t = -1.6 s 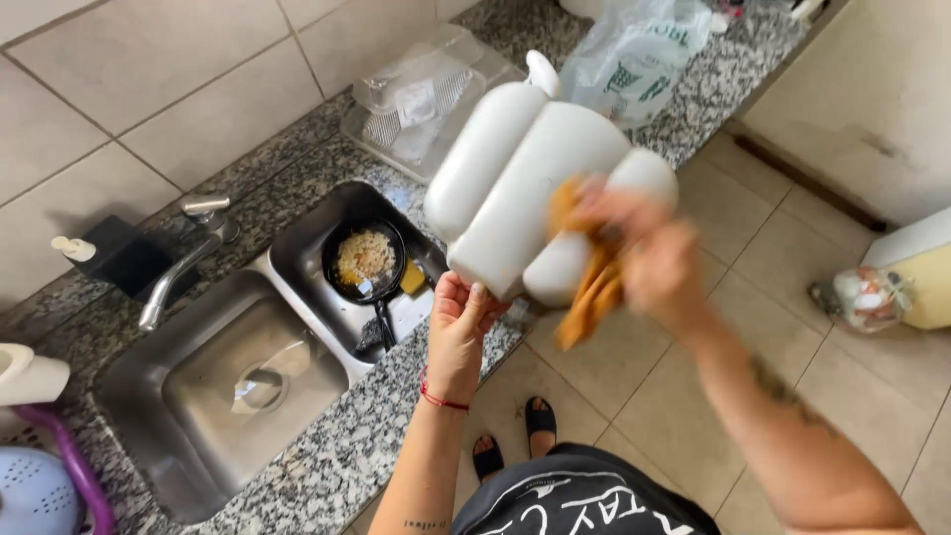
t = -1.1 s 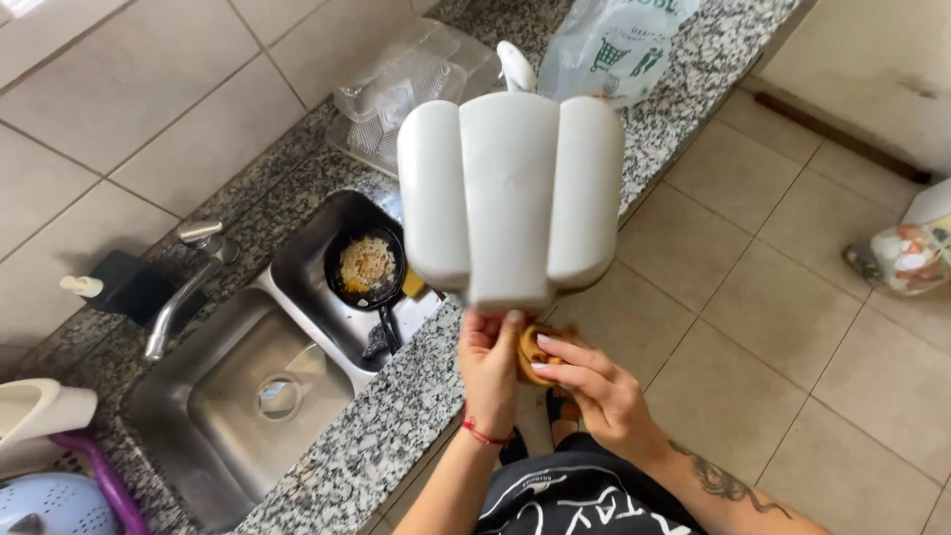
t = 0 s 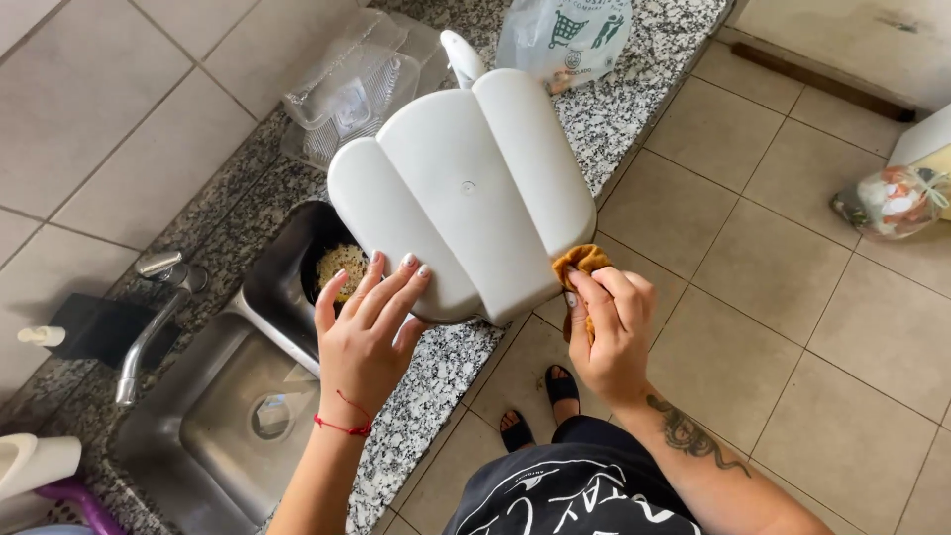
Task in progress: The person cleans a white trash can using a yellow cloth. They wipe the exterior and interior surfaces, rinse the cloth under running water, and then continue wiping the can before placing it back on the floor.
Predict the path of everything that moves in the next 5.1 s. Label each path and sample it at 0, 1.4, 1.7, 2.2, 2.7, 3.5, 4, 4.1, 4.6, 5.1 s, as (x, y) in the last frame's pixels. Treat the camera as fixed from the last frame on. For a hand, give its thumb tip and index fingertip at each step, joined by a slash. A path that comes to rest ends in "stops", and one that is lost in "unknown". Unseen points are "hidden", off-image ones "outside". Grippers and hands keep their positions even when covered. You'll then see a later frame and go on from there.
white and gray trash can: (467, 205) (469, 207) (461, 205) (468, 212) (450, 217) (430, 215) (391, 293) (375, 300) (365, 318) (383, 315)
yellow-orange cloth: (581, 272) (608, 277) (608, 288) (535, 226) (574, 401) (563, 298) (561, 263) (572, 212) (561, 209) (552, 258)
left hand: (426, 311)/(427, 274) (575, 319)/(534, 287) (585, 306)/(541, 274) (403, 332)/(375, 289) (448, 338)/(406, 313) (450, 143)/(434, 105) (450, 166)/(457, 127) (453, 176)/(453, 133) (454, 184)/(450, 138) (449, 176)/(444, 131)
right hand: (575, 293)/(571, 274) (598, 305)/(589, 280) (609, 295)/(601, 279) (549, 257)/(526, 231) (562, 361)/(537, 357) (580, 270)/(585, 243) (574, 248)/(558, 233) (576, 237)/(561, 215) (564, 220)/(554, 194) (558, 242)/(542, 226)

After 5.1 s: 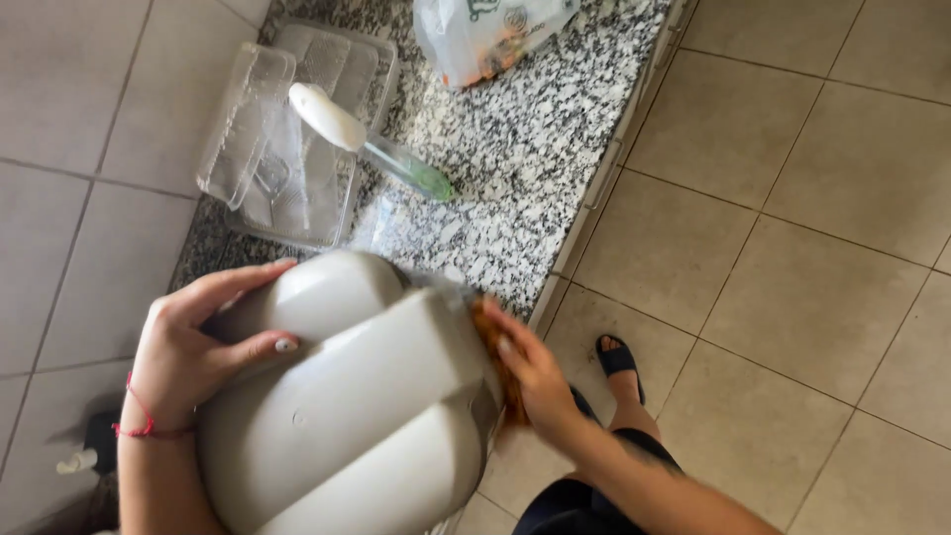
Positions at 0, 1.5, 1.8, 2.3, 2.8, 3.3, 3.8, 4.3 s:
white and gray trash can: (354, 404) (434, 269) stops
yellow-orange cloth: (498, 357) outside outside (258, 445) (281, 439) (195, 506) (206, 504) (217, 502)
left hand: (298, 345)/(286, 277) outside outside outside outside (162, 522)/(211, 502) (211, 495)/(233, 489) (192, 485)/(211, 481)
right hand: (499, 340)/(485, 308) outside outside (306, 468)/(267, 458) (305, 459)/(294, 456) (183, 501)/(192, 504) (205, 457)/(220, 473) (219, 493)/(202, 478)

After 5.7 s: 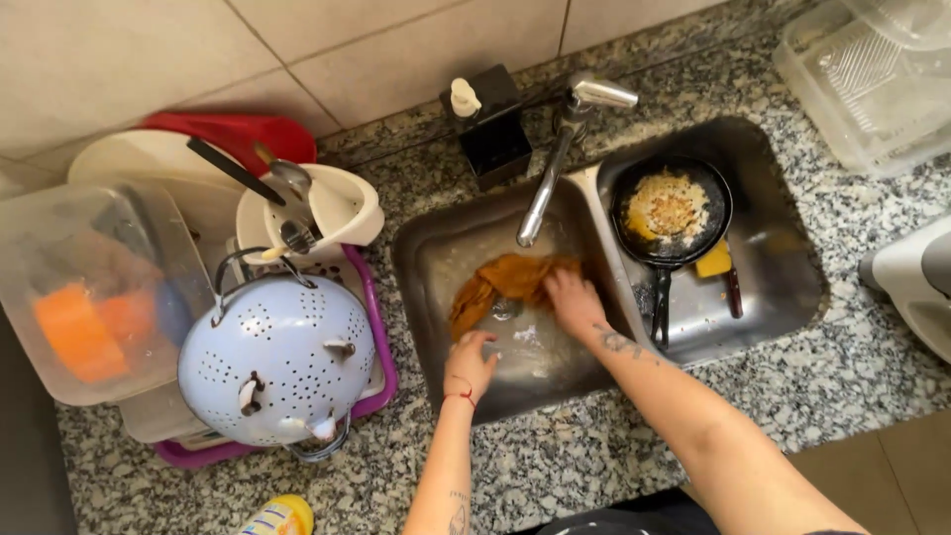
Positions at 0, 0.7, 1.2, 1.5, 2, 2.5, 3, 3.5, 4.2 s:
yellow-orange cloth: (508, 285) (551, 302) (535, 295) (501, 314) (503, 324) (527, 321) (561, 330) (571, 324) (588, 314)
left hand: (497, 360)/(495, 344) (521, 298)/(519, 294) (479, 310)/(492, 289) (500, 365)/(497, 339) (528, 351)/(524, 320) (522, 322)/(500, 306) (566, 302)/(565, 287) (566, 272)/(557, 284) (540, 357)/(576, 311)
right hand: (553, 308)/(545, 299) (556, 300)/(558, 281) (598, 267)/(576, 260) (568, 322)/(564, 321) (549, 320)/(539, 322) (543, 282)/(541, 279) (541, 341)/(533, 298) (549, 307)/(545, 282) (580, 357)/(581, 341)

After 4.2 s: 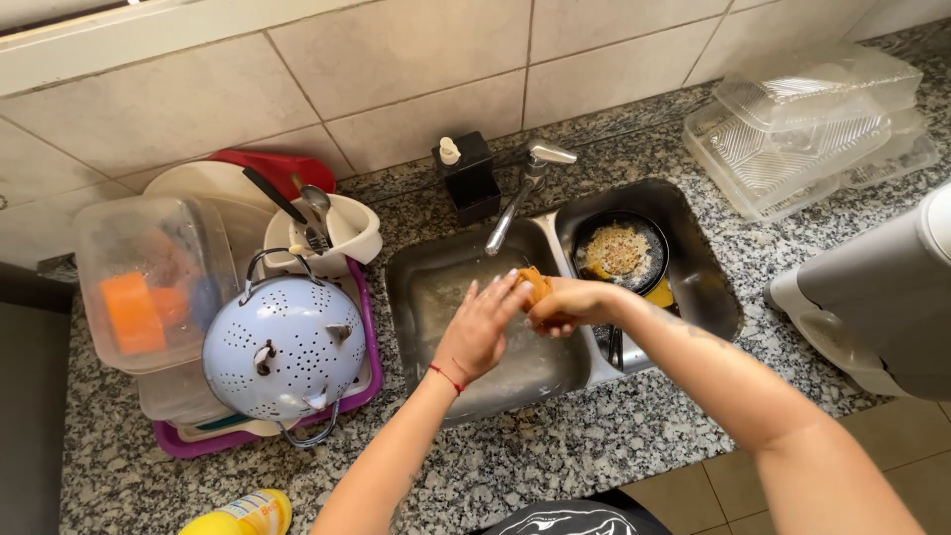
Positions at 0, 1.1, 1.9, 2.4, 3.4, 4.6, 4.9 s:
yellow-orange cloth: (535, 290) hidden (574, 276) (567, 256) (554, 217) (806, 400) outside
left hand: (499, 324)/(523, 281) (544, 262)/(534, 258) (560, 289)/(594, 283) (547, 268)/(540, 271) (542, 229)/(542, 239) (746, 371)/(763, 364) outside
right hand: (531, 327)/(532, 316) (539, 234)/(531, 224) (566, 316)/(577, 318) (526, 300)/(544, 290) (571, 199)/(576, 205) (838, 433)/(848, 391) outside

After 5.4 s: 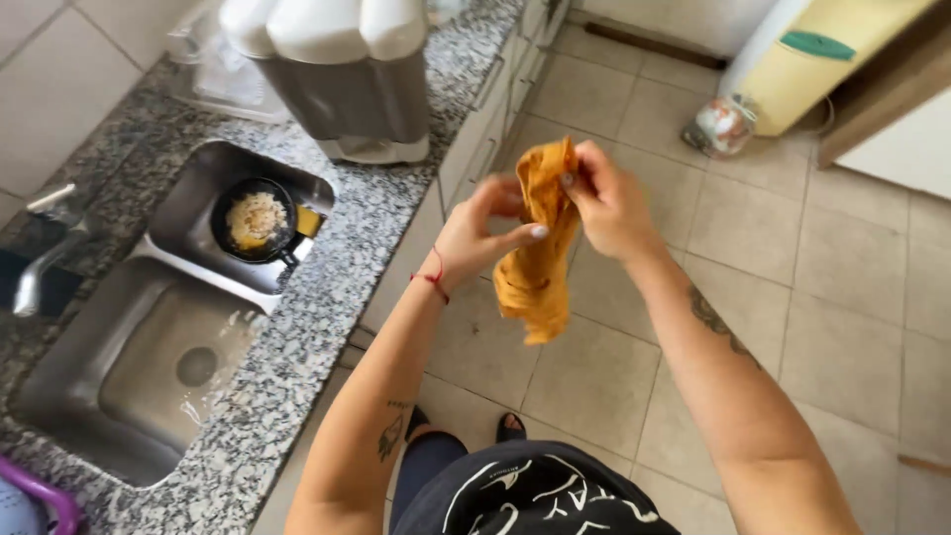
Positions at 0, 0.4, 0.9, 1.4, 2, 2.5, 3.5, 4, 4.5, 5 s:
white and gray trash can: (342, 71) (342, 71) (342, 71) (342, 71) (342, 71) (352, 45) (341, 17) (343, 16) stops
yellow-orange cloth: (541, 242) (567, 288) (576, 256) (560, 276) (493, 142) outside outside outside (280, 19) outside
left hand: (534, 222)/(513, 179) (533, 280)/(513, 252) (456, 230)/(517, 233) (482, 284)/(468, 282) (385, 147)/(377, 134) (279, 38)/(202, 1) (288, 26)/outside (305, 45)/outside (301, 72)/(267, 46) (306, 57)/(271, 52)
right hand: (551, 185)/(555, 174) (630, 272)/(617, 257) (691, 208)/(685, 199) (632, 280)/(633, 271) (485, 114)/(502, 87) outside outside outside (298, 27)/(279, 6) outside

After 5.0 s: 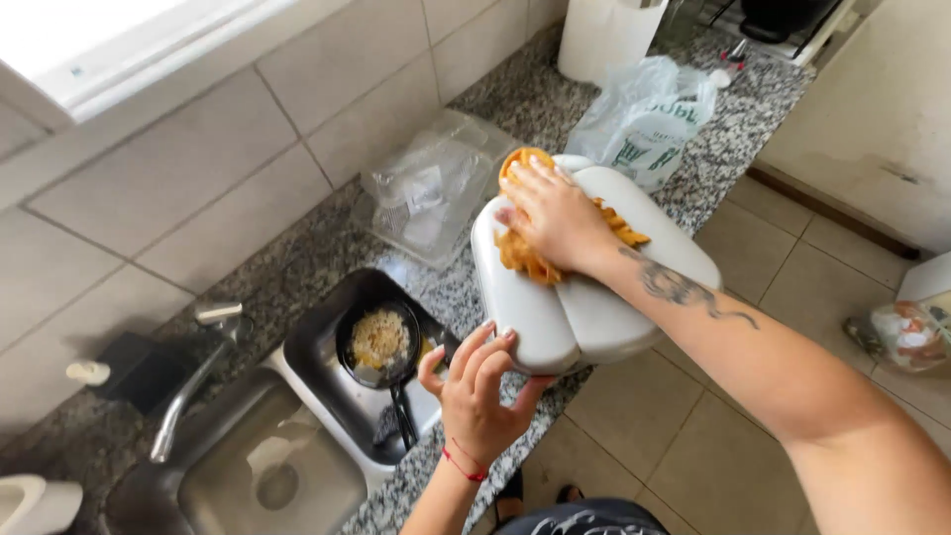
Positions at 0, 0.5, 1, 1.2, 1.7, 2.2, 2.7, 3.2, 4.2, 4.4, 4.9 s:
white and gray trash can: (587, 275) (590, 273) (584, 279) (587, 263) (573, 274) (596, 273) (569, 284) (552, 287) (532, 286) (556, 276) (520, 303)
yellow-orange cloth: (538, 230) (613, 397) (526, 243) (501, 291) (626, 249) (594, 319) (676, 268) (667, 336) (570, 293) (584, 388) (723, 330)
left hand: (547, 370)/(513, 365) (553, 377)/(519, 381) (546, 376)/(514, 374) (526, 381)/(506, 378) (549, 375)/(543, 352) (572, 388)/(557, 358) (625, 409)/(628, 374) (581, 405)/(567, 334) (514, 373)/(460, 336) (465, 361)/(465, 349) (452, 352)/(396, 305)
right hand: (497, 215)/(503, 183) (614, 352)/(584, 319) (511, 217)/(512, 182) (493, 325)/(471, 292) (616, 238)/(599, 212) (598, 363)/(584, 331) (696, 244)/(673, 209) (686, 309)/(667, 292) (574, 339)/(553, 309) (512, 428)/(480, 405) (776, 316)/(771, 290)

